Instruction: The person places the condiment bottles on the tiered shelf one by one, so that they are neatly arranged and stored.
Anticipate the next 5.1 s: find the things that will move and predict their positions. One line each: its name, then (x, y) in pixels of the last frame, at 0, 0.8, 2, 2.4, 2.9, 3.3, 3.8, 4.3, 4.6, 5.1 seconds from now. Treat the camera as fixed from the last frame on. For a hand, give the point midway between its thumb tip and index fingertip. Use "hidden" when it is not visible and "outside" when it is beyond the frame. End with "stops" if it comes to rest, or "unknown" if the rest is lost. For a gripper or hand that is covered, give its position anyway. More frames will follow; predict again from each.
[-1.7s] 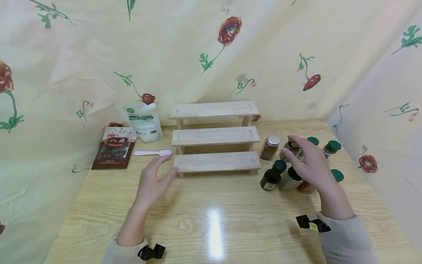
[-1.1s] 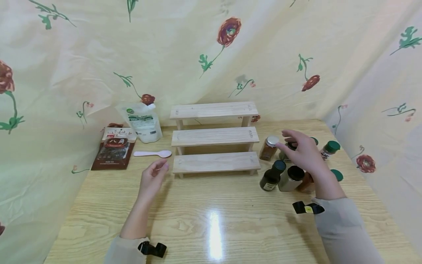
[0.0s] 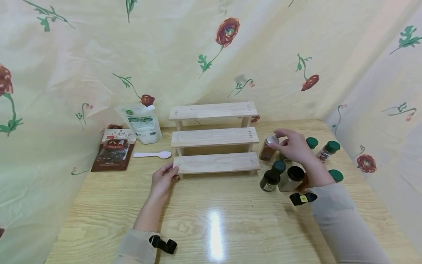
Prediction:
silver-lidded jar of orange-brown spice: (268, 147) (267, 148) (269, 131) (270, 120) (263, 114) (255, 108) (246, 104) (233, 104) (227, 104) (220, 102)
right hand: (278, 138) (274, 143) (278, 123) (279, 111) (273, 104) (264, 97) (254, 93) (241, 93) (234, 93) (226, 91)

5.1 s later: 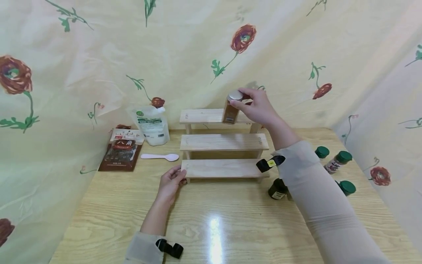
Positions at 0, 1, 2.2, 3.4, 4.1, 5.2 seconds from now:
silver-lidded jar of orange-brown spice: (232, 107) (206, 103) (196, 102) stops
right hand: (239, 96) (210, 93) (217, 97) (270, 114) (295, 123) (315, 142)

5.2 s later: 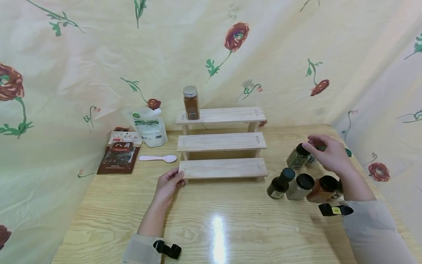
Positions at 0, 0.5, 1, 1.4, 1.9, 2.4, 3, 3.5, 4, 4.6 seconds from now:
black-lidded jar of green herbs: (298, 156) (294, 157) (290, 157) (293, 151) (295, 138) (290, 126) (278, 112) (263, 106) (249, 103) (231, 101)
right hand: (313, 140) (306, 148) (299, 152) (302, 146) (305, 130) (301, 117) (288, 104) (272, 98) (257, 94) (236, 93)

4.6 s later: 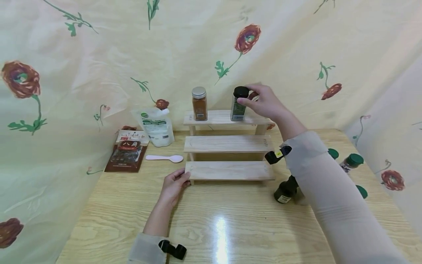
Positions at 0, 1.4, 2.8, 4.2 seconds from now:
right hand: (245, 95) (259, 102) (305, 117) (336, 142)

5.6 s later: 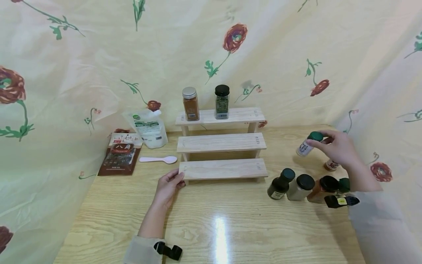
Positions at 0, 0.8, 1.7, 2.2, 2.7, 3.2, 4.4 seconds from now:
white shaker with green cap: (308, 144) (301, 126) (277, 109) (262, 102) (253, 101) stops
right hand: (317, 138) (311, 117) (286, 99) (269, 91) (259, 91) (262, 92) (288, 124)

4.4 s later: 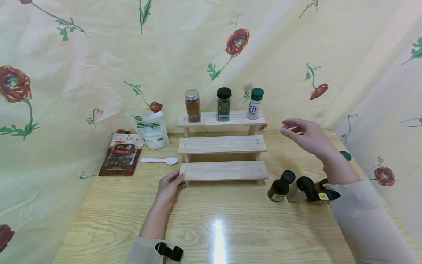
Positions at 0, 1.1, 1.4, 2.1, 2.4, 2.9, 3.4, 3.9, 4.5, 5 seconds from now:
dark sauce bottle with teal cap: (280, 187) (280, 187) (280, 187) (279, 185) (277, 177) (276, 161) (266, 149) (256, 140) (240, 133) (228, 130)
right hand: (288, 126) (293, 166) (292, 176) (288, 178) (288, 171) (287, 154) (278, 138) (267, 126) (249, 119) (234, 116)

